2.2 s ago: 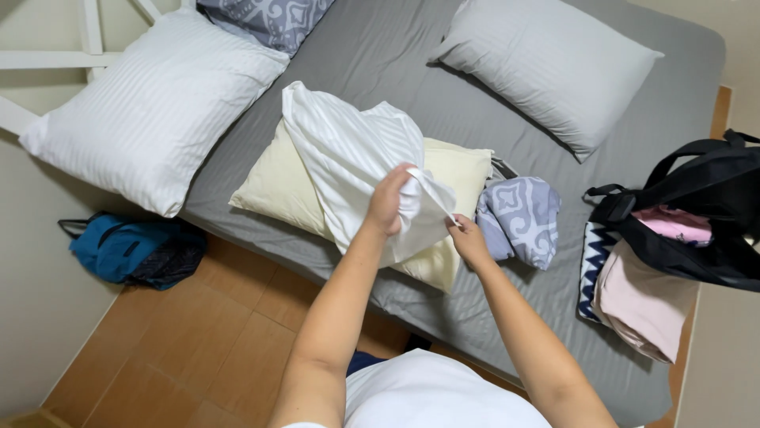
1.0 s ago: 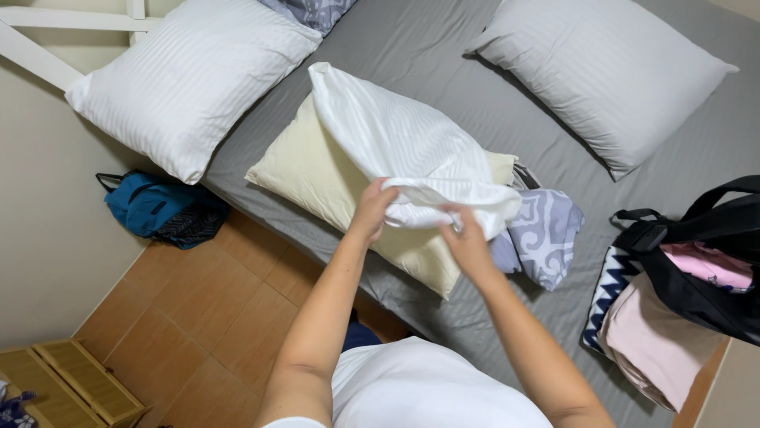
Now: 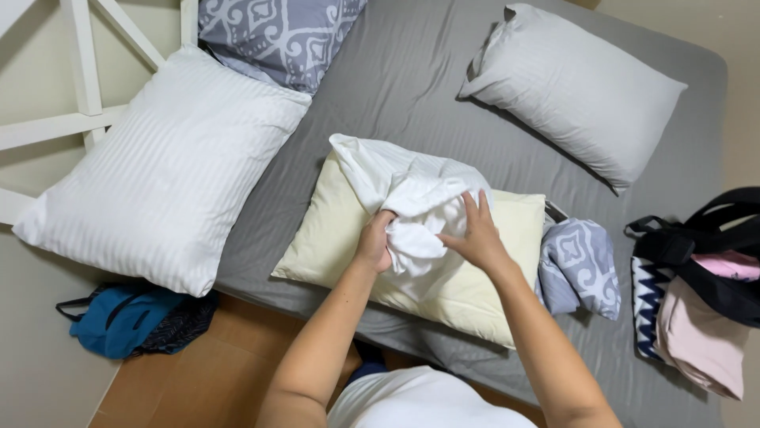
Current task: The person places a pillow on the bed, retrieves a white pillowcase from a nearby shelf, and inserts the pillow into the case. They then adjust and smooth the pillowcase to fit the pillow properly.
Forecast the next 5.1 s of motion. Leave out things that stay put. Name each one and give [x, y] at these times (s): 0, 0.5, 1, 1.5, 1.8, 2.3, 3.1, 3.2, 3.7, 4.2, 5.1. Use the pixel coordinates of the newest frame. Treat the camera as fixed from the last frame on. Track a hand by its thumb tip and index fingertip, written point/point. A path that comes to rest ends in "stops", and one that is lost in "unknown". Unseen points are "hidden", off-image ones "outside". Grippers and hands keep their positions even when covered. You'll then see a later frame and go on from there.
white striped pillowcase: [410, 204] [412, 199] [396, 196] [338, 84] [292, 84] [329, 119] [316, 102] [320, 110] [338, 126] [370, 142] [382, 144]
cream pillow: [413, 247] [413, 247] [413, 247] [413, 247] [413, 247] [413, 247] [422, 238] [424, 243] [453, 223] [443, 243] [453, 244]
left hand: [392, 211]/[408, 202] [387, 194]/[372, 151] [382, 160]/[389, 152] [283, 53]/[286, 45] [245, 55]/[244, 49] [343, 111]/[339, 96] [312, 68]/[317, 75] [314, 74]/[319, 81] [348, 104]/[346, 103] [410, 175]/[410, 163] [357, 181]/[355, 174]
right hand: [438, 238]/[464, 191] [430, 189]/[423, 178] [440, 193]/[440, 184] [402, 51]/[407, 20] [336, 84]/[339, 47] [346, 89]/[346, 84] [356, 180]/[379, 174] [357, 187]/[381, 184] [434, 169]/[438, 166] [413, 169]/[411, 168] [351, 240]/[344, 268]

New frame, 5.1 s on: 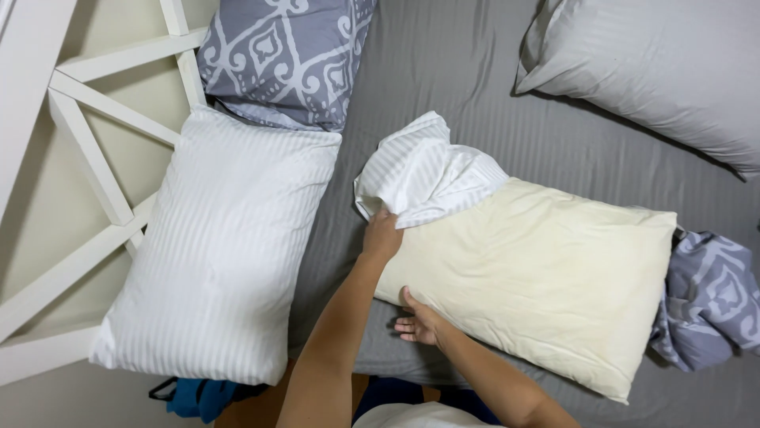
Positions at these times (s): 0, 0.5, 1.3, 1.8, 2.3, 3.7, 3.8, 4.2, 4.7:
white striped pillowcase: [425, 175] [429, 142] [389, 189] [367, 222] [381, 227] [380, 236] [382, 243] [358, 249] [351, 258]
cream pillow: [522, 271] [541, 244] [514, 239] [484, 254] [495, 272] [486, 310] [486, 314] [469, 305] [451, 307]
left hand: [403, 225]/[399, 215] [393, 183]/[389, 176] [456, 235]/[457, 231] [425, 220]/[403, 205] [435, 248]/[434, 239] [446, 236]/[449, 232] [397, 213]/[402, 203] [337, 209]/[343, 207] [308, 202]/[318, 194]
right hand: [407, 287]/[402, 310] [481, 223]/[482, 220] [419, 246]/[413, 242] [491, 201]/[490, 194] [478, 219]/[495, 197] [449, 297]/[454, 285] [449, 297]/[453, 284] [417, 268]/[426, 250] [372, 244]/[375, 242]

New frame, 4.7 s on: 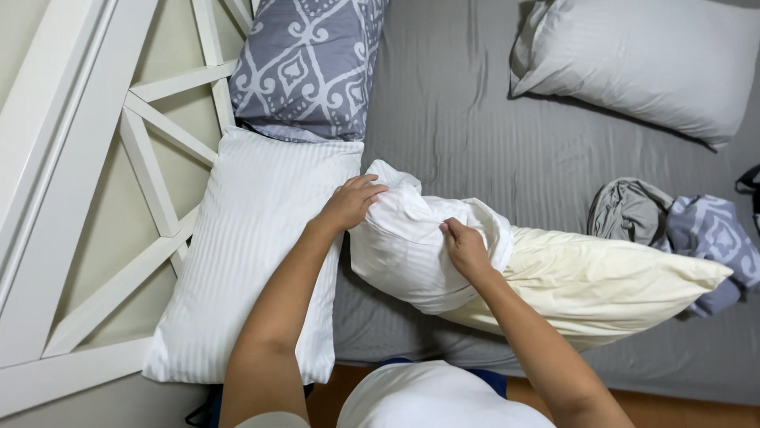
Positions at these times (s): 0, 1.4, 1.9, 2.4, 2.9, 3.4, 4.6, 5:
white striped pillowcase: [422, 244] [409, 239] [405, 234] [413, 230] [419, 223] [423, 195] [442, 212] [445, 207]
cream pillow: [528, 271] [507, 264] [511, 266] [497, 269] [510, 254] [501, 234] [514, 238] [517, 236]
left hand: [376, 197]/[385, 189] [439, 229]/[443, 227] [480, 228]/[477, 228] [520, 214]/[529, 209] [519, 218]/[518, 214] [478, 227]/[469, 210] [495, 285]/[481, 285] [480, 281]/[467, 272]
right hand: [441, 228]/[440, 228] [499, 248]/[511, 231] [495, 242]/[496, 239] [476, 274]/[467, 265] [503, 260]/[505, 251] [509, 243]/[515, 218] [485, 313]/[505, 270] [521, 253]/[522, 248]

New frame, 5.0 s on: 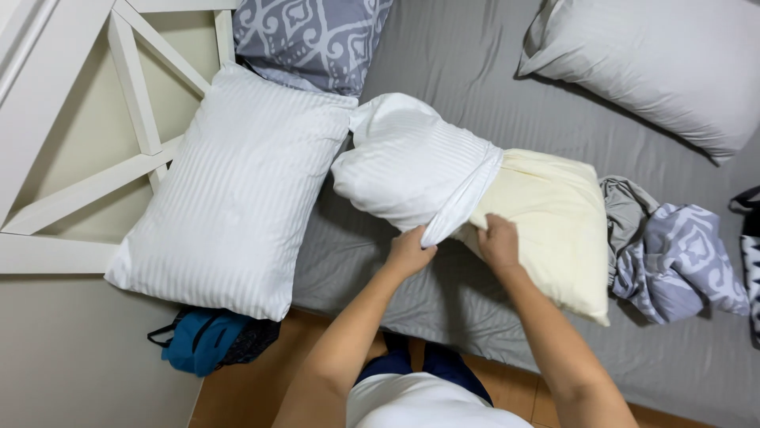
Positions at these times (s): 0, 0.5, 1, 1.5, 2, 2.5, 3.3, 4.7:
white striped pillowcase: [413, 169] [404, 141] [410, 161] [436, 196] [410, 208] [400, 219] [403, 208] [401, 223]
cream pillow: [477, 208] [497, 226] [512, 231] [504, 231] [509, 234] [499, 238] [490, 221] [493, 242]
left hand: [434, 247]/[424, 237] [421, 205]/[416, 185] [457, 192]/[455, 177] [549, 204]/[538, 195] [491, 206]/[491, 201] [324, 191]/[315, 179] [327, 176]/[329, 172] [383, 164]/[382, 166]
right hand: [481, 228]/[483, 223] [518, 187]/[527, 190] [470, 232]/[504, 197] [458, 235]/[459, 212] [515, 197]/[498, 180] [506, 212]/[514, 178] [369, 183]/[386, 171] [381, 182]/[390, 198]

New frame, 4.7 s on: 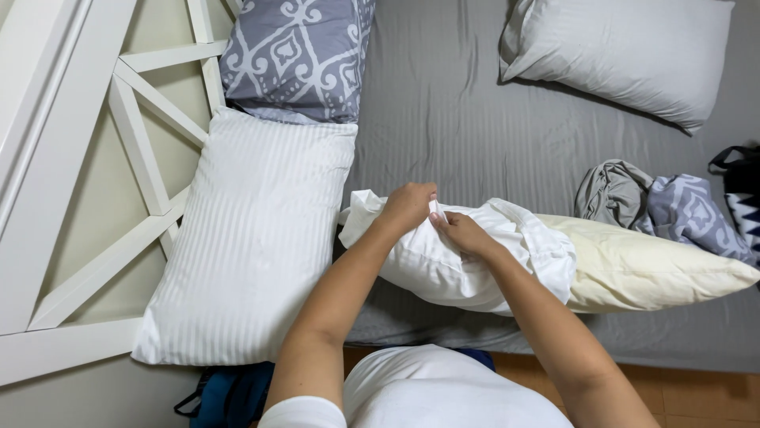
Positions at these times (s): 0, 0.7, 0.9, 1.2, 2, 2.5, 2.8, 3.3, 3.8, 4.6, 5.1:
white striped pillowcase: [457, 252] [451, 242] [452, 243] [476, 242] [473, 190] [471, 185] [470, 179] [491, 175] [472, 176] [463, 172] [507, 161]
cream pillow: [558, 259] [554, 254] [549, 254] [545, 250] [539, 202] [516, 199] [513, 200] [511, 206] [503, 203] [510, 193] [565, 206]
left hand: [431, 196]/[430, 199] [438, 196]/[436, 198] [435, 197]/[438, 199] [444, 184]/[445, 184] [550, 200]/[546, 196] [560, 191]/[545, 192] [567, 161]/[558, 166] [593, 193]/[590, 176] [505, 256]/[495, 240] [508, 254]/[495, 245] [615, 212]/[617, 189]
right hand: [432, 214]/[434, 227] [515, 235]/[538, 211] [529, 223]/[543, 213] [617, 213]/[603, 209] [601, 170]/[589, 168] [614, 182]/[632, 188] [591, 192]/[584, 197] [592, 211]/[595, 219] [522, 280]/[516, 300] [550, 233]/[545, 246] [654, 215]/[646, 235]

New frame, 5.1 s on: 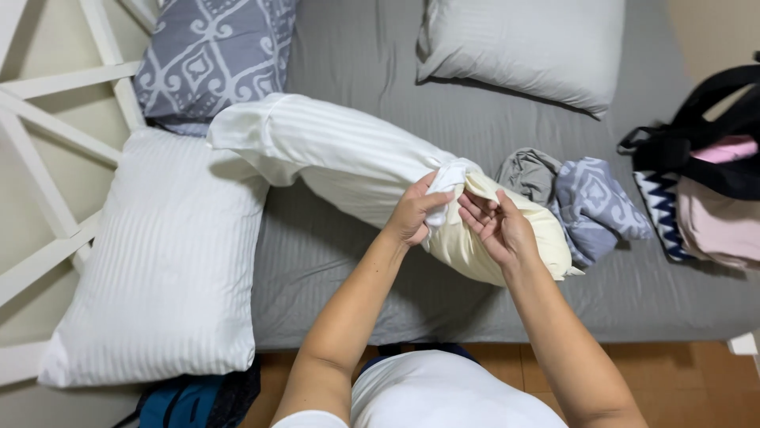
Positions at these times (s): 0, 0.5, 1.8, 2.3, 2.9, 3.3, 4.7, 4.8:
white striped pillowcase: [344, 155] [365, 182] [441, 157] [431, 148] [439, 153] [443, 145] [401, 187] [384, 184]
cream pillow: [416, 190] [428, 207] [452, 193] [464, 183] [465, 182] [465, 176] [424, 208] [411, 204]
left hand: [447, 190]/[456, 168] [478, 216]/[483, 205] [562, 217]/[551, 204] [489, 235]/[485, 213] [519, 231]/[516, 219] [467, 251]/[459, 240] [432, 287]/[435, 267] [400, 278]/[396, 264]
right hand: [502, 189]/[492, 208] [496, 235]/[529, 207] [521, 222]/[517, 213] [529, 201]/[524, 194] [537, 214]/[535, 196] [506, 259]/[510, 262] [458, 260]/[443, 261] [452, 261]/[436, 264]

